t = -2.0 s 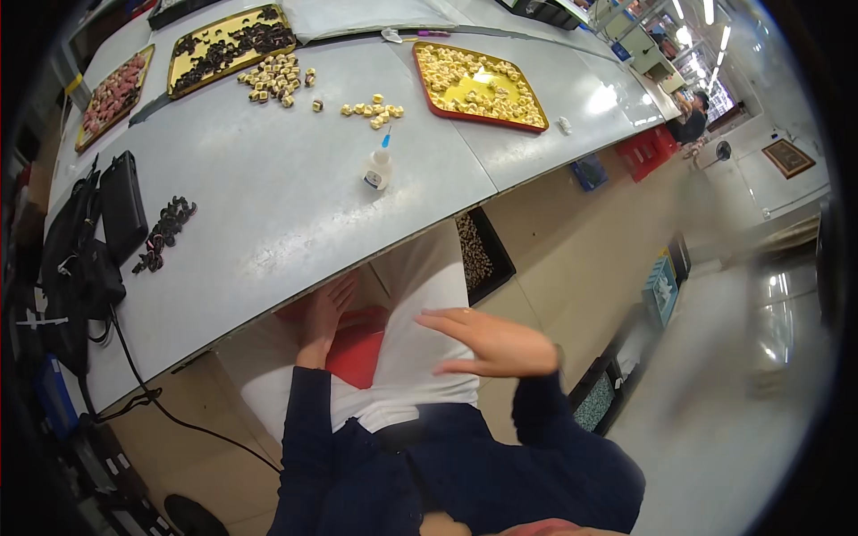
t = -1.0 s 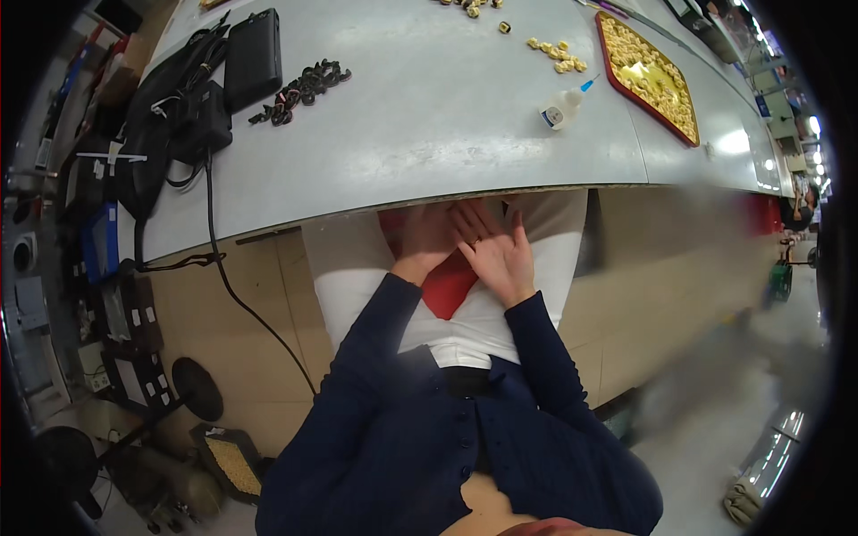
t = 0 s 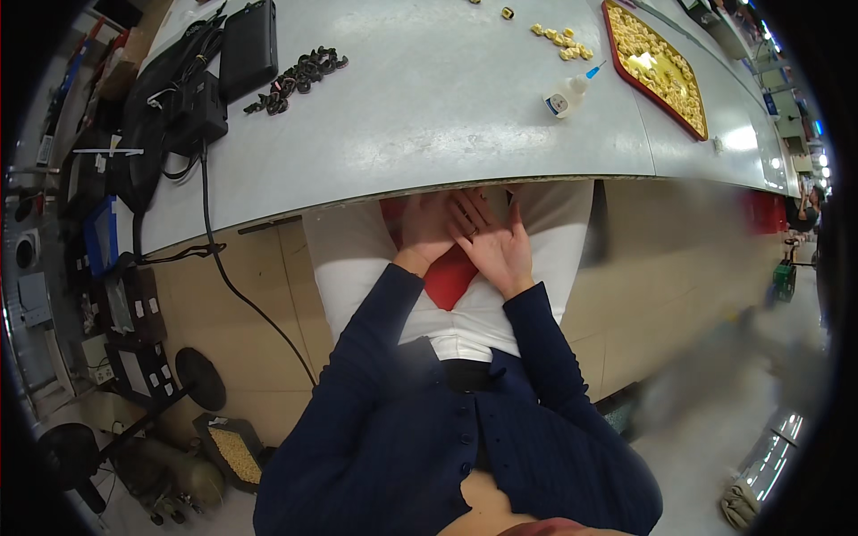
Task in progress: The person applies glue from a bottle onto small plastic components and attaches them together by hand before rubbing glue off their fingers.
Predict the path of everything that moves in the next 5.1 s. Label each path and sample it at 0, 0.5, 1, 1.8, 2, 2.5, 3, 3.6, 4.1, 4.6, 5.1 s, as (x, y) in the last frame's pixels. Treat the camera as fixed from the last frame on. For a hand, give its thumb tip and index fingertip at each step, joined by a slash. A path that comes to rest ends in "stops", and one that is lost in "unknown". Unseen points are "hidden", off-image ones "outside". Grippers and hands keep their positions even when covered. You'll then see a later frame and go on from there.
left hand: (423, 182)/(460, 175) (420, 180)/(464, 174) (422, 181)/(464, 175) (417, 181)/(463, 175) (418, 181)/(463, 175) (417, 180)/(466, 175) (418, 180)/(465, 175) (418, 181)/(465, 176) (418, 180)/(464, 176) (419, 181)/(464, 176) (460, 200)/(467, 200)

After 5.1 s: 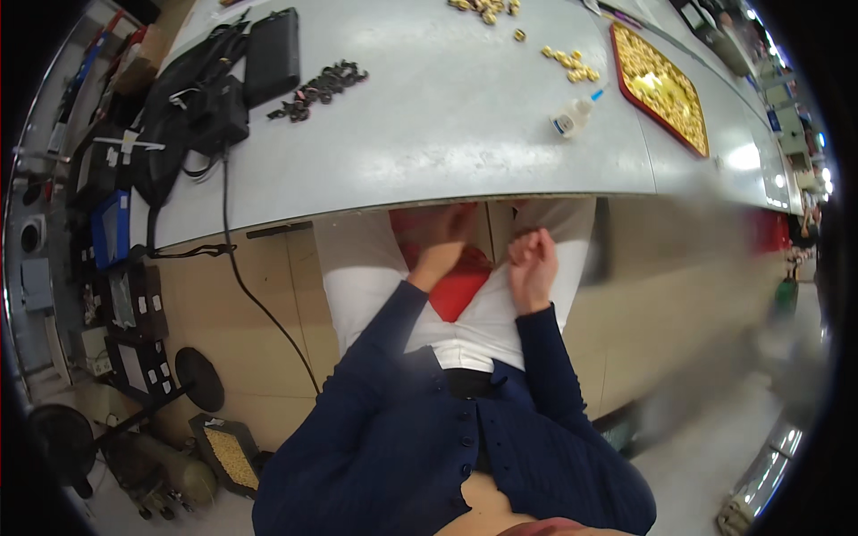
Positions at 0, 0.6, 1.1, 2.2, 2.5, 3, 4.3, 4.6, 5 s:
glue bottle with blue nozzle: (574, 117) (574, 117) (554, 108) (591, 124) (590, 127) (571, 135) (528, 135) stops
left hand: (467, 214)/(473, 214) (331, 94)/(320, 87) (326, 93)/(319, 95) (351, 117)/(358, 108) (404, 127)/(413, 119) (451, 129)/(451, 100) (449, 136)/(440, 98) stops
right hand: (546, 229)/(532, 243) (564, 104)/(597, 87) (549, 114)/(571, 97) (592, 126)/(592, 106) (592, 129)/(591, 109) (574, 131)/(579, 116) (525, 115)/(531, 113) stops

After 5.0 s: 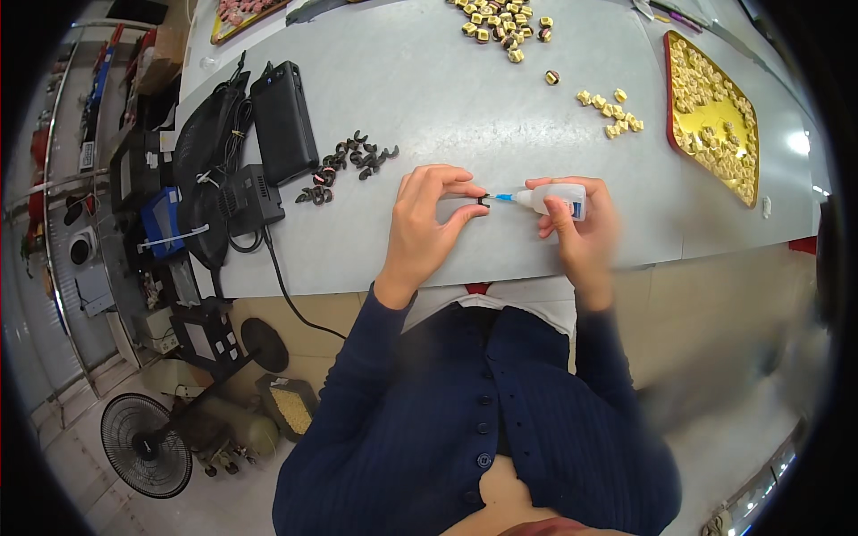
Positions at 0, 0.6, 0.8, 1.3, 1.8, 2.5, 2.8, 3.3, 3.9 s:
glue bottle with blue nozzle: (552, 200) (553, 201) (552, 200) (556, 199) (553, 200) (556, 203) (554, 204) (574, 199) (594, 195)
right hand: (547, 196)/(555, 186) (545, 199)/(555, 188) (543, 199)/(554, 188) (546, 197)/(556, 186) (542, 199)/(556, 188) (546, 199)/(557, 190) (544, 201)/(554, 192) (570, 194)/(577, 184) (599, 187)/(595, 178)

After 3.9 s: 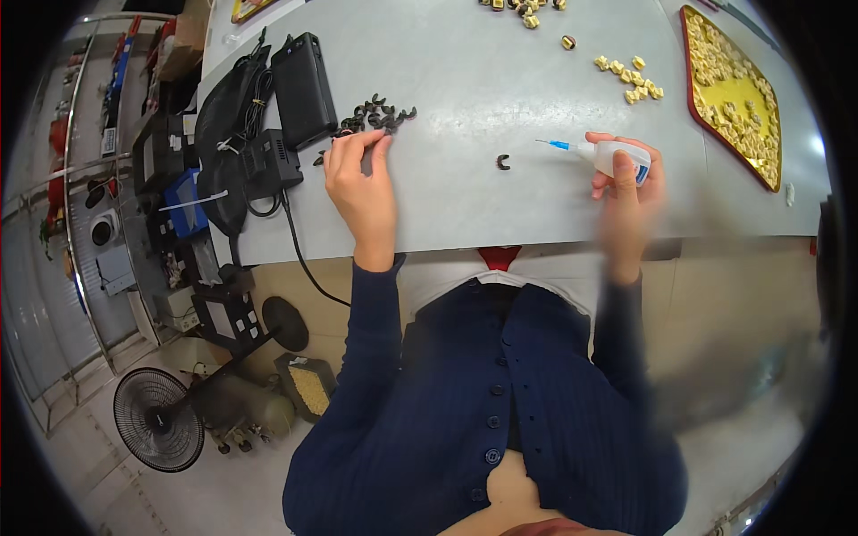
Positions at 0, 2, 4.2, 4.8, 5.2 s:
glue bottle with blue nozzle: (614, 158) (454, 67) (508, 93) stops
crumpled white tissue wad: (790, 194) (790, 197) (559, 30) (546, 33) (561, 31)
left hand: (384, 139)/(377, 134) (481, 59)/(484, 63) (534, 100)/(515, 99) stops
right hand: (618, 149)/(615, 142) (786, 194)/(792, 193) (591, 49)/(577, 22) (568, 54)/(565, 26) (579, 51)/(579, 26)

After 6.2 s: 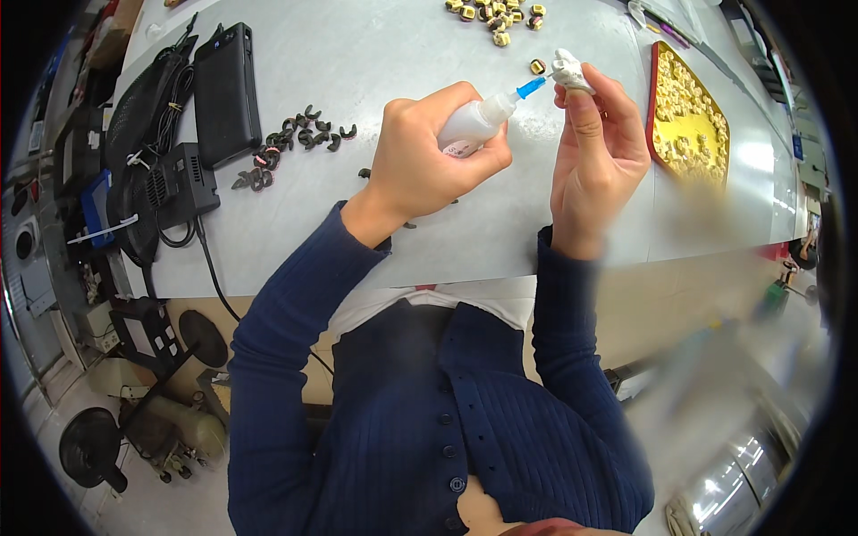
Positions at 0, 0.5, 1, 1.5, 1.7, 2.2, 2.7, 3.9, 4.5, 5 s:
glue bottle with blue nozzle: (475, 123) (473, 123) (478, 126) (477, 129) (486, 127) (468, 85) (497, 190) (551, 215) (494, 239) (485, 234)
crumpled white tissue wad: (570, 72) (559, 76) (570, 76) (568, 78) (600, 72) (617, 60) (636, 118) stops
left hand: (502, 136)/(485, 130) (503, 132)/(480, 133) (507, 137)/(482, 137) (508, 137)/(483, 137) (512, 135)/(487, 136) (488, 86)/(477, 63) (512, 184)/(498, 140) (407, 222)/(403, 190) (411, 223)/(390, 192) (412, 225)/(389, 197)
right hand: (573, 93)/(582, 66) (568, 97)/(574, 70) (572, 96)/(579, 72) (570, 98)/(577, 72) (603, 89)/(611, 68) (623, 67)/(627, 64) (657, 174)/(668, 152) (542, 204)/(553, 180) (477, 228)/(501, 204) (471, 234)/(496, 207)

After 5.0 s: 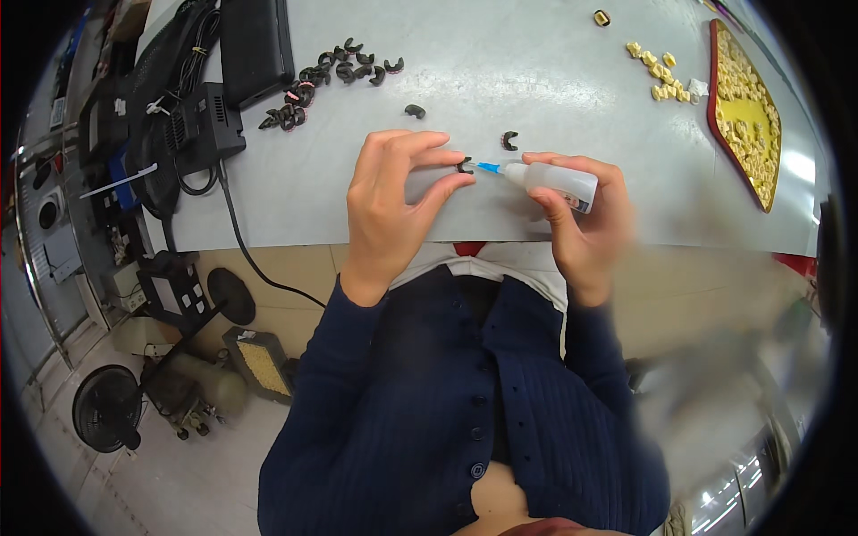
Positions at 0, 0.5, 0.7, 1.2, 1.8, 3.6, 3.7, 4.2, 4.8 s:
glue bottle with blue nozzle: (555, 184) (559, 183) (562, 183) (560, 188) (640, 172) (629, 138) stops
black C-shaped plastic piece: (464, 165) (465, 165) (465, 164) (463, 170) (472, 167) (438, 185) (472, 199) (510, 237) (537, 248)
small cream plastic piece: hidden hidden hidden hidden hidden (658, 198) (617, 226) (526, 231) (543, 250)
left hand: (462, 174)/(439, 138) (464, 176)/(443, 139) (463, 174)/(445, 140) (454, 174)/(443, 145) (457, 175)/(446, 143) (434, 194)/(396, 163) (465, 203)/(429, 176) (505, 235)/(485, 208) (522, 253)/(512, 218)
right hand: (529, 188)/(559, 160) (532, 187)/(561, 159) (535, 185)/(563, 158) (539, 189)/(564, 164) (603, 176)/(635, 158) (655, 208)/(660, 184) (617, 232)/(618, 205) (537, 233)/(538, 215) (558, 250)/(546, 221)

